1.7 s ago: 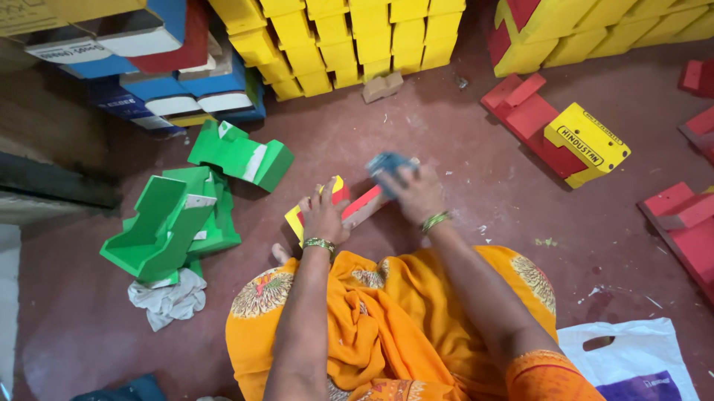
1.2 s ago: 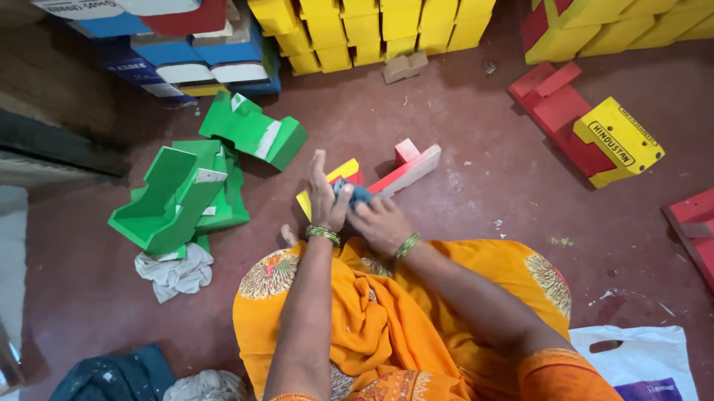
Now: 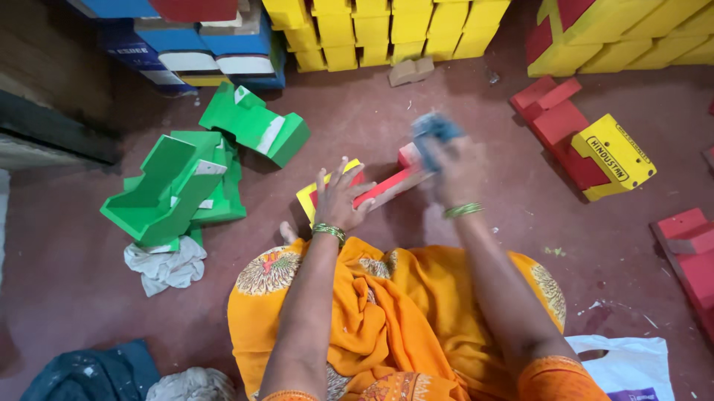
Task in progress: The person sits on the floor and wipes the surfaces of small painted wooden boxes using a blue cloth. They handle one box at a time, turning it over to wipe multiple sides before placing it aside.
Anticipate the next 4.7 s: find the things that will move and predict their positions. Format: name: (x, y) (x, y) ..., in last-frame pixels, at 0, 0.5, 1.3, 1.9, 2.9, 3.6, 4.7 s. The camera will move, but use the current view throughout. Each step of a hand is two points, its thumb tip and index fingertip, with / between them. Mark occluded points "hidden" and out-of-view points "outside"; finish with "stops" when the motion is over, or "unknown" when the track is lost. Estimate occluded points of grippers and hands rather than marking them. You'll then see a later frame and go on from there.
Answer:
red and yellow wooden toy truck body: (366, 189) (369, 193) (369, 198) (361, 194) (385, 191) (389, 183) (378, 142)
small blue wiping cloth: (434, 138) (477, 173) (439, 183) (432, 175) (416, 183) (485, 175) (449, 168)
left hand: (372, 203)/(373, 186) (371, 207)/(367, 195) (370, 209)/(367, 197) (316, 186)/(292, 198) (336, 187)/(320, 177) (387, 206)/(380, 186) (367, 145)/(351, 133)
right hand: (436, 158)/(429, 144) (483, 167)/(482, 146) (441, 189)/(439, 160) (436, 181)/(441, 146) (418, 202)/(417, 186) (493, 168)/(489, 151) (451, 173)/(459, 142)

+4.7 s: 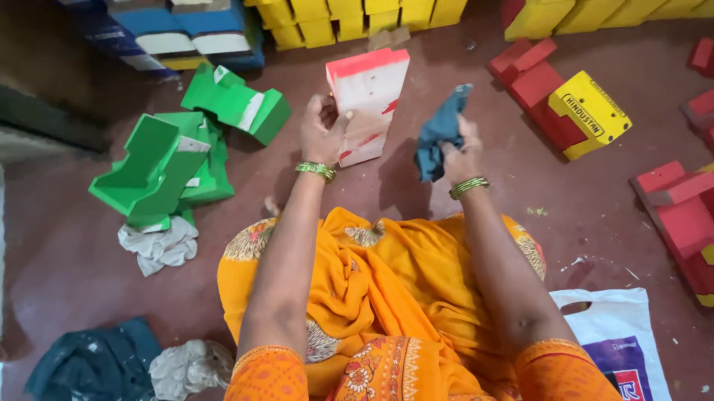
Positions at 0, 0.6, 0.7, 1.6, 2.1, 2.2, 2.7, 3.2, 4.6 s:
red and yellow wooden toy truck body: (366, 107) (353, 116) (333, 114) (209, 122) (231, 120) (245, 116) (313, 115) (297, 115) (324, 133)
small blue wiping cloth: (441, 134) (420, 161) (415, 176) (487, 87) (396, 140) (459, 93) (481, 127) (449, 129) (367, 144)
left hand: (354, 110)/(338, 97) (375, 112)/(335, 98) (354, 116)/(313, 105) (258, 133)/(193, 134) (282, 132)/(223, 130) (291, 130)/(233, 126) (352, 132)/(302, 118) (343, 139)/(287, 124) (308, 125)/(306, 132)
right hand: (442, 140)/(450, 106) (427, 166)/(421, 141) (423, 179)/(417, 158) (470, 108)/(478, 95) (411, 155)/(415, 141) (448, 127)/(453, 104) (485, 155)/(479, 139) (465, 156)/(462, 150) (367, 175)/(371, 150)

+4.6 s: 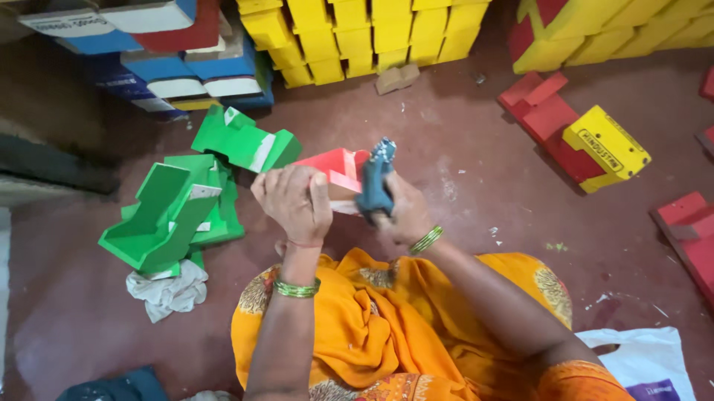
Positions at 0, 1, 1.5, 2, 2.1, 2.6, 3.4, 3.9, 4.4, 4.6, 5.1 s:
red and yellow wooden toy truck body: (337, 178) (356, 204) (357, 233) (397, 215) (395, 219) (397, 216) (399, 209) (397, 208) (401, 209) (401, 207) (397, 203)
small blue wiping cloth: (377, 180) (419, 192) (401, 200) (410, 176) (411, 187) (437, 184) (461, 198) (458, 213) (416, 202) (417, 201) (413, 244)
left hand: (320, 172)/(318, 177) (335, 216)/(329, 215) (332, 242)/(333, 226) (385, 208)/(391, 179) (382, 212)/(390, 180) (374, 200)/(382, 159) (382, 186)/(392, 148) (378, 190)/(388, 153) (381, 189)/(390, 154) (381, 189)/(389, 155) (377, 180)/(385, 148)
right hand: (377, 211)/(382, 187) (424, 201)/(425, 180) (401, 206)/(398, 182) (413, 203)/(407, 183) (403, 225)/(390, 199) (439, 171)/(442, 151) (404, 218)/(390, 196) (401, 240)/(388, 207) (410, 234)/(404, 204) (410, 215)/(402, 190) (427, 257)/(407, 251)

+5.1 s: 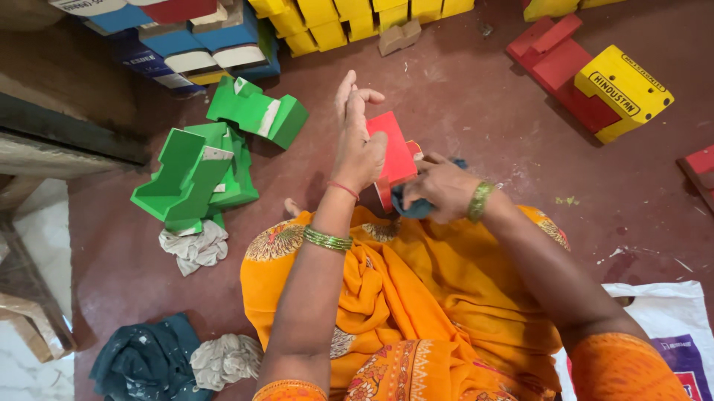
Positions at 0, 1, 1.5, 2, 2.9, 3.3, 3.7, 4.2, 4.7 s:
red and yellow wooden toy truck body: (394, 157) (397, 158) (399, 159) (401, 158) (399, 162) (399, 161) (346, 179) (330, 183) (332, 175)
small blue wiping cloth: (415, 200) (435, 170) (448, 166) (430, 165) (415, 136) (452, 158) (468, 125) (406, 167) (414, 153)
left hand: (375, 136)/(379, 103) (377, 139)/(383, 107) (382, 140)/(387, 108) (384, 135)/(387, 105) (379, 143)/(384, 112) (379, 143)/(385, 112) (305, 165)/(294, 128) (270, 174)/(258, 146) (264, 174)/(252, 166)
right hand: (429, 213)/(409, 206) (444, 181)/(425, 171) (408, 202)/(393, 192) (431, 174)/(411, 150) (418, 151)/(412, 124) (399, 167)/(394, 149) (471, 118)/(487, 95) (414, 167)/(404, 147) (422, 158)/(414, 135)

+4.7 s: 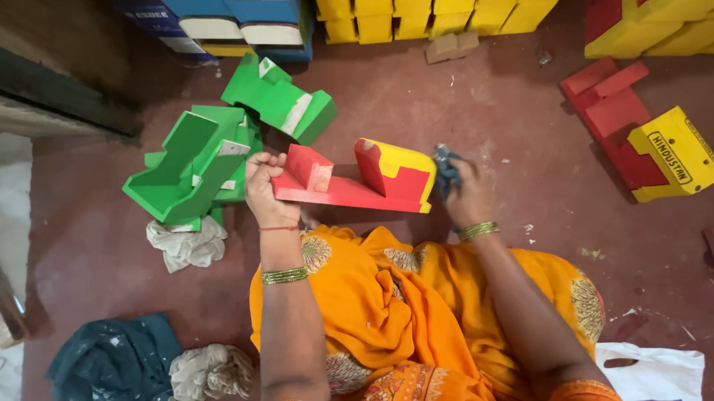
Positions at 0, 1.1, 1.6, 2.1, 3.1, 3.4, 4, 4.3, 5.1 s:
red and yellow wooden toy truck body: (351, 182) (355, 182) (360, 199) (358, 207) (397, 189) (404, 196) (442, 192) (439, 186) (436, 210)
small blue wiping cloth: (445, 173) (462, 182) (439, 180) (427, 189) (418, 207) (421, 167) (465, 169) (458, 206) (447, 221)
left hand: (277, 169)/(265, 158) (276, 168)/(266, 158) (303, 183)/(289, 152) (317, 195)/(305, 154) (399, 184)/(399, 140) (403, 167)/(402, 127) (453, 164)/(449, 130) (443, 162)/(443, 132) (427, 191)/(413, 150)
right hand: (451, 179)/(448, 154) (460, 174)/(465, 153) (438, 174)/(439, 163) (428, 179)/(429, 181) (406, 226)/(408, 205) (417, 185)/(409, 162) (462, 193)/(458, 180) (455, 232)/(450, 218) (448, 195)/(425, 190)

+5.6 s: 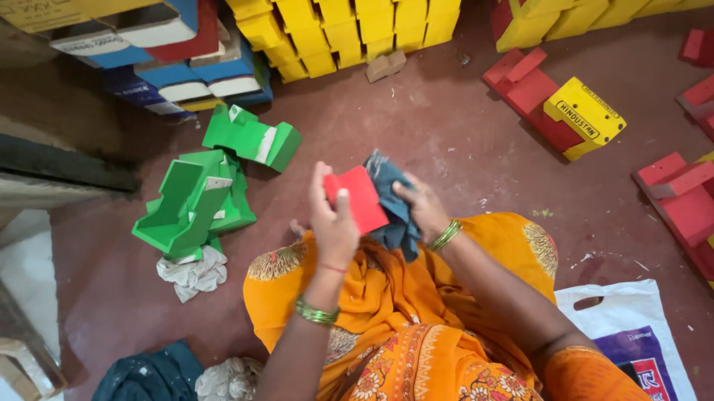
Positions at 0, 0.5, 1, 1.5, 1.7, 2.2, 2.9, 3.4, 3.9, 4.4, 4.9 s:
red and yellow wooden toy truck body: (359, 202) (323, 219) (331, 215) (358, 200) (370, 214) (377, 219) (367, 214) (355, 201) (352, 197) (352, 199) (339, 184)
small blue wiping cloth: (393, 204) (375, 209) (404, 208) (432, 188) (416, 170) (403, 170) (418, 167) (426, 176) (425, 172) (400, 172) (401, 180)
left hand: (340, 191)/(318, 166) (291, 210)/(266, 188) (282, 209)/(268, 197) (323, 199)/(315, 182) (352, 214)/(347, 199) (354, 223)/(347, 211) (338, 215)/(331, 204) (312, 201)/(302, 193) (312, 194)/(301, 185) (311, 196)/(303, 190) (305, 177)/(287, 169)
right hand: (400, 180)/(390, 170) (374, 221)/(372, 201) (396, 180)/(382, 190) (432, 168)/(439, 162) (415, 168)/(417, 155) (404, 169)/(405, 164) (422, 160)/(426, 149) (435, 187)/(425, 169) (422, 187)/(407, 172) (414, 190)/(392, 176) (399, 198)/(396, 174)

